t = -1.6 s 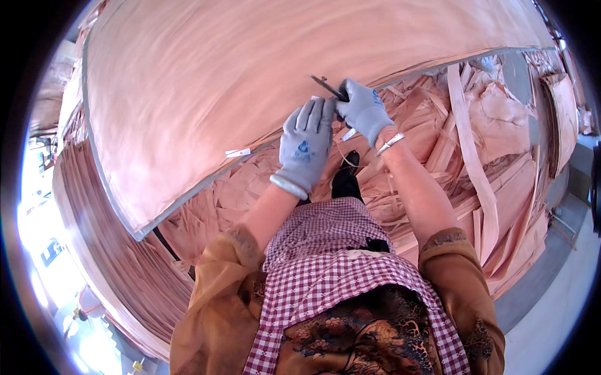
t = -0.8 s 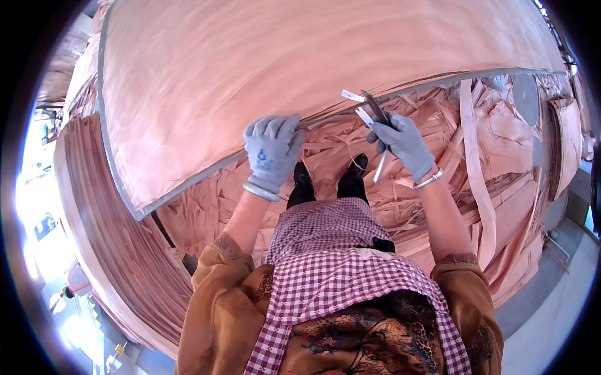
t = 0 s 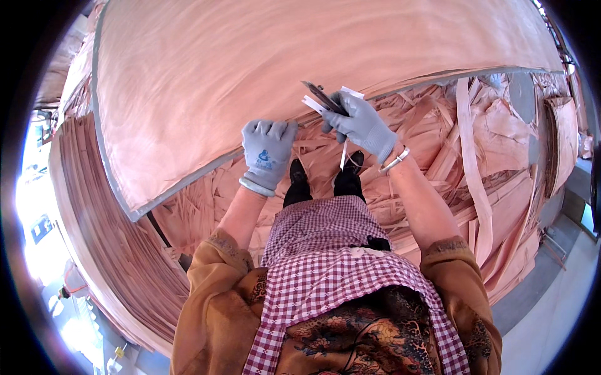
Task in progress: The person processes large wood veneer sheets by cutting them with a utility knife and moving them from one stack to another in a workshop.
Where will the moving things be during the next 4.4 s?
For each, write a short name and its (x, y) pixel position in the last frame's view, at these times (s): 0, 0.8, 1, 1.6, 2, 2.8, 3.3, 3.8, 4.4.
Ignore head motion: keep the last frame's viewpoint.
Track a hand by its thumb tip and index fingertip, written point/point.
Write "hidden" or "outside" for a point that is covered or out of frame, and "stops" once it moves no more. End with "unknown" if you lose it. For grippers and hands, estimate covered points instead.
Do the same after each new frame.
dark utility knife: (324, 98) (363, 77) (346, 92) (342, 97) (338, 97) (341, 117) (338, 117) (337, 95) (328, 102)
white tape strip: (316, 106) (345, 86) (333, 100) (329, 104) (327, 104) hidden hidden (321, 107) (324, 111)
left hand: (288, 134)/(294, 127) (288, 136)/(300, 123) (291, 134)/(302, 121) (289, 137)/(303, 122) (292, 135)/(304, 122) (292, 136)/(306, 121) (293, 134)/(306, 120) (294, 132)/(302, 120) (302, 133)/(310, 123)
right hand: (326, 114)/(329, 117) (351, 93)/(350, 96) (343, 106)/(341, 104) (340, 109)/(339, 103) (336, 111)/(339, 111) (359, 129)/(363, 126) (356, 130)/(360, 126) (333, 113)/(334, 113) (327, 111)/(342, 107)

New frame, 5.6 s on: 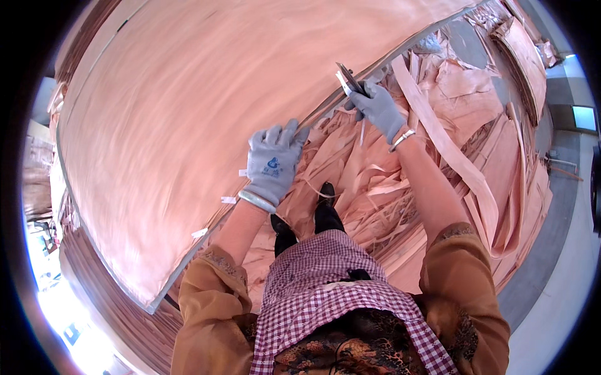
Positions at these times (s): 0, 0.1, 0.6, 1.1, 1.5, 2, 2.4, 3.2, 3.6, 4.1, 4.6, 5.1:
dark utility knife: (352, 80) (360, 78) (374, 61) (357, 71) (351, 80) (341, 86) (341, 85) (395, 45) (392, 51) (398, 59) (398, 57) (402, 56)
white tape strip: (344, 83) (350, 81) (369, 62) (345, 74) (340, 85) (331, 94) (362, 132) (387, 49) (389, 63) (389, 60) (392, 61) (398, 59)
left hand: (292, 150)/(304, 132) (293, 148)/(305, 133) (294, 151)/(307, 132) (301, 139)/(308, 125) (305, 130)/(318, 113) (308, 128)/(315, 114) (327, 115)/(333, 101) (346, 102)/(346, 87) (389, 68)/(393, 49) (383, 66)/(386, 50) (378, 69)/(389, 56) (378, 69)/(386, 53)
right hand: (349, 94)/(349, 96) (357, 91)/(354, 93) (363, 74)/(372, 71) (353, 85)/(353, 87) (349, 93)/(347, 91) (341, 98)/(345, 98) (341, 99)/(347, 96) (393, 55)/(393, 55) (393, 62)/(398, 60) (399, 67)/(403, 68) (403, 66)/(406, 65) (410, 64)/(406, 63)

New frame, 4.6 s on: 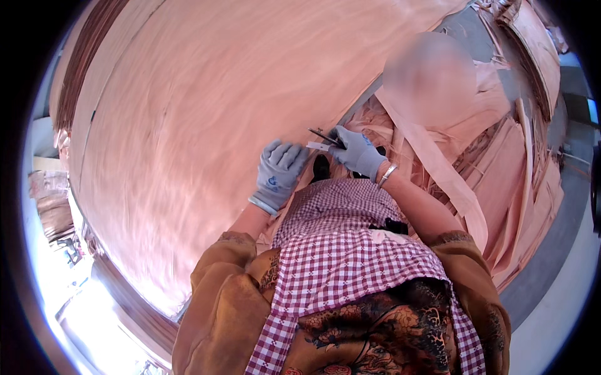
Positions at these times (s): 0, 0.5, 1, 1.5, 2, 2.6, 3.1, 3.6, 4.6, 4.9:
dark utility knife: (327, 138) (326, 142) (320, 135) (330, 163) (354, 98) (455, 112) (472, 112) (496, 58) (533, 45) (523, 20)
white tape strip: (318, 146) (320, 149) (312, 144) (319, 166) (389, 137) (448, 114) (468, 111) (492, 58) (530, 46) hidden
left hand: (298, 166)/(307, 151) (299, 164)/(304, 149) (300, 164)/(302, 149) (307, 163)/(312, 147) (344, 124)/(349, 103) (347, 124)/(344, 110) (401, 73)/(398, 53) (430, 45)/(427, 29) outside (461, 3)/outside
right hand: (331, 150)/(338, 144) (333, 155)/(334, 148) (326, 148)/(326, 137) (330, 171)/(332, 169) (354, 111)/(362, 105) (452, 123)/(447, 112) (471, 121)/(469, 116) (497, 64)/(494, 64) (533, 49)/(531, 49) (523, 23)/(523, 25)

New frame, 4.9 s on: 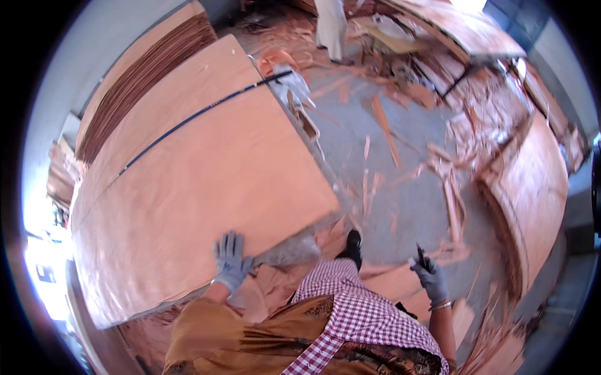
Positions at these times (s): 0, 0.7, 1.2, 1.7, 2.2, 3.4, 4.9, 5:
dark utility knife: (423, 257) (373, 121) (339, 62) (285, 49) (238, 62) (221, 61) (230, 88) (230, 92)
large wood veneer sheet: (183, 169) (183, 169) (183, 169) (183, 169) (183, 169) (178, 176) (157, 210) (156, 204)
long blue rod with black handle: (193, 117) (193, 117) (193, 117) (193, 117) (193, 117) (193, 117) (157, 130) (165, 132)
left hand: (249, 259)/(238, 236) (330, 171)/(311, 166) (325, 179)/(299, 181) (349, 208)/(316, 210) (278, 93)/(266, 93) (213, 53)/(206, 54) (280, 229)/(283, 224) (278, 230)/(283, 223)
right hand: (413, 265)/(414, 269) (403, 110)/(403, 110) (344, 67)/(334, 67) (289, 53)/(287, 55) (241, 65)/(240, 68) (223, 63)/(224, 65) (238, 91)/(226, 93) (237, 93)/(227, 96)

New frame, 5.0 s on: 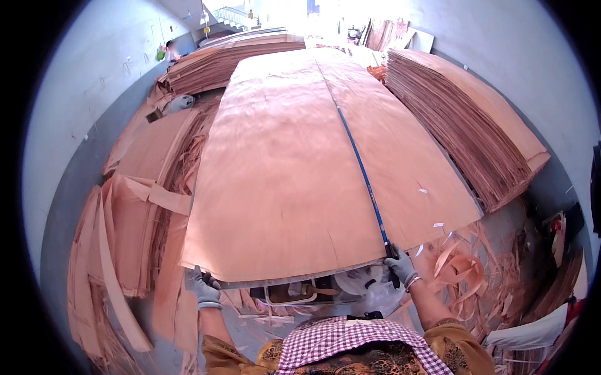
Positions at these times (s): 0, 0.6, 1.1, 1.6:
large wood veneer sheet: (315, 150) (301, 148) (323, 155) (323, 153)
long blue rod with black handle: (360, 164) (353, 149) (367, 163) (370, 159)
right hand: (386, 261)/(392, 246) (393, 261)/(396, 247) (383, 246)/(389, 242) (390, 253)/(395, 250)

